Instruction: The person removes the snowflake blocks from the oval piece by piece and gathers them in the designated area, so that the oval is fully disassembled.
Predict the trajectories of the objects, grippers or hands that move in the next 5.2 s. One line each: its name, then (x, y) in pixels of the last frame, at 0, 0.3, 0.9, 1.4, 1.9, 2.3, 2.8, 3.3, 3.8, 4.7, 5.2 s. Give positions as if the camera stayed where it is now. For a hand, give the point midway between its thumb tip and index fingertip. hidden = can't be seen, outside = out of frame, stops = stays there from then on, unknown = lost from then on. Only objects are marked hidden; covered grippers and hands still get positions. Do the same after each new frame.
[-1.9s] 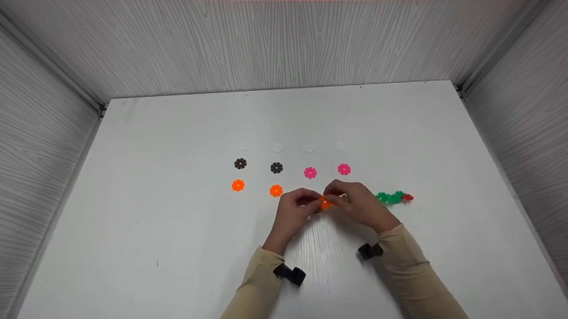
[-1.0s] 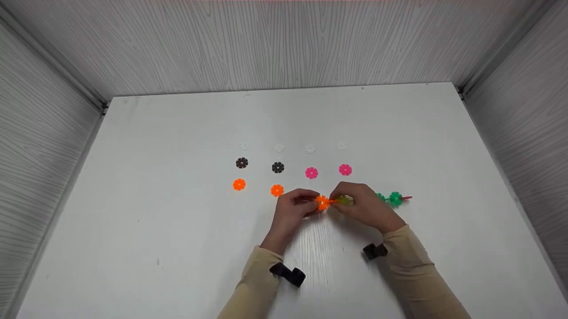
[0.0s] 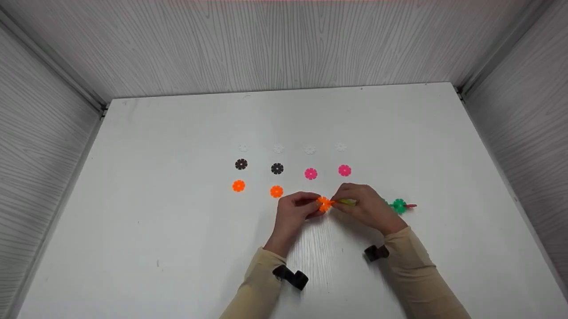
orange snowflake block: (324, 205) (325, 206) (324, 206) (315, 198) stops
left hand: (317, 195) (317, 196) (316, 196) (309, 190) (308, 188) (307, 190) (306, 189) (305, 184) (326, 193) stops

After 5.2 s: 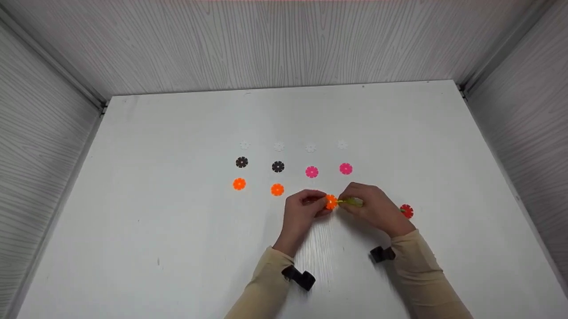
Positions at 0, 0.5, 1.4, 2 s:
multicolored snowflake block chain: (354, 202) (355, 204) (375, 188) (377, 188)
orange snowflake block: (331, 202) (332, 205) (349, 193) (350, 189)
yellow snowflake block: (343, 202) (345, 203) (364, 185) (365, 184)
left hand: (324, 193) (326, 196) (343, 184) (341, 181)
right hand: (335, 201) (336, 204) (357, 184) (359, 183)

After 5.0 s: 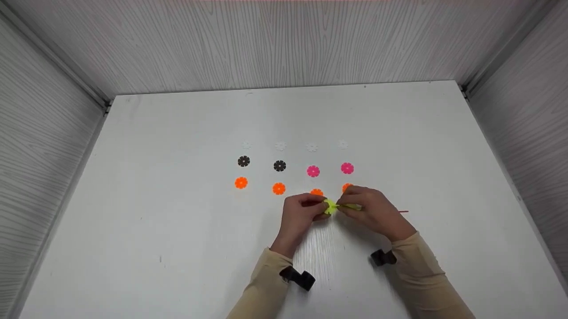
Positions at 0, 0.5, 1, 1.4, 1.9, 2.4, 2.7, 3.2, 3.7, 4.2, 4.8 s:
multicolored snowflake block chain: (354, 206) (354, 208) (359, 203) (365, 200) (366, 199) (365, 199) (364, 199) (354, 205) (345, 208) (343, 208) (347, 203)
yellow snowflake block: (329, 207) (328, 209) (313, 203) (265, 191) (236, 202) (237, 206) stops
yellow snowflake block: (341, 206) (339, 207) (343, 201) (348, 198) (349, 198) (348, 199) (348, 199) (342, 199) (333, 204) (325, 200) (325, 201)
left hand: (324, 198) (321, 199) (307, 194) (259, 185) (228, 196) (228, 199) (225, 194) (263, 184) (324, 194) (320, 192) (319, 193)
right hand: (334, 206) (333, 208) (338, 200) (344, 199) (346, 199) (344, 199) (345, 199) (341, 199) (330, 199) (328, 196) (331, 202)

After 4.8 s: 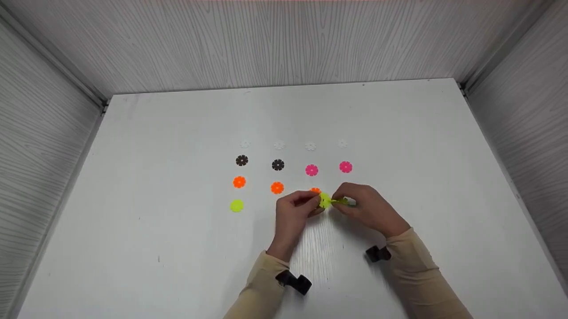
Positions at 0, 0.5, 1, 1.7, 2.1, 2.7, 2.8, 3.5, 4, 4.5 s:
multicolored snowflake block chain: (346, 202) (348, 205) (348, 208) (348, 208) (352, 207) (357, 200) (357, 200) (358, 201) (357, 202) (347, 207)
yellow snowflake block: (324, 200) (326, 206) (326, 208) (326, 208) (314, 205) (275, 204) (274, 207) stops
left hand: (317, 192) (319, 198) (321, 200) (319, 200) (308, 198) (269, 198) (268, 200) (267, 203) (267, 197) (317, 198)

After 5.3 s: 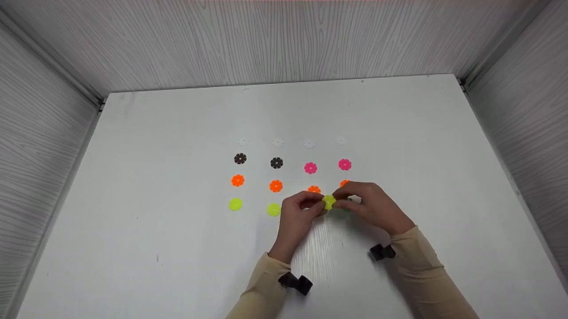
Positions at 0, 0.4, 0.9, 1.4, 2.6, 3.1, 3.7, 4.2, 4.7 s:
multicolored snowflake block chain: (348, 206) (351, 201) (354, 202) (354, 204) (353, 203) (361, 196) (362, 196) (363, 197) (353, 201)
yellow snowflake block: (328, 202) (328, 201) (330, 203) (329, 205) (322, 203) (316, 213) (317, 217) stops
left hand: (322, 196) (320, 195) (322, 196) (321, 197) (313, 194) (310, 205) (309, 208) (308, 205) (321, 198)
right hand: (330, 200) (333, 202) (335, 203) (334, 204) (333, 202) (340, 195) (342, 196) (343, 196) (338, 197)

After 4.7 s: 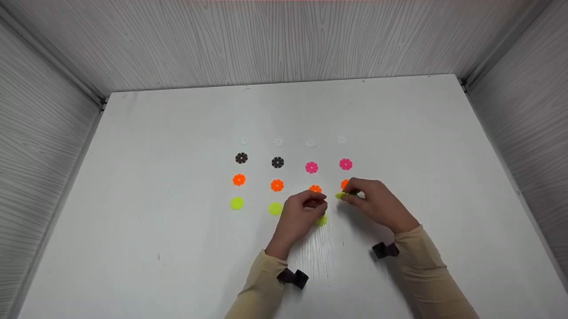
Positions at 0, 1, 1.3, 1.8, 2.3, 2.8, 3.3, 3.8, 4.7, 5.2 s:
multicolored snowflake block chain: (353, 200) (344, 204) (347, 200) (352, 202) (353, 204) (353, 205) (352, 204) (351, 203) (354, 202) (374, 186)
yellow snowflake block: (341, 196) (327, 200) (325, 199) (329, 202) (329, 204) (329, 205) (328, 203) (327, 202) (315, 198) (341, 214)
left hand: (322, 198) (319, 193) (318, 191) (322, 194) (323, 196) (322, 197) (321, 195) (321, 194) (310, 188) (337, 204)
right hand: (338, 196) (330, 195) (332, 200) (334, 202) (333, 204) (333, 205) (332, 203) (332, 203) (336, 199) (354, 182)

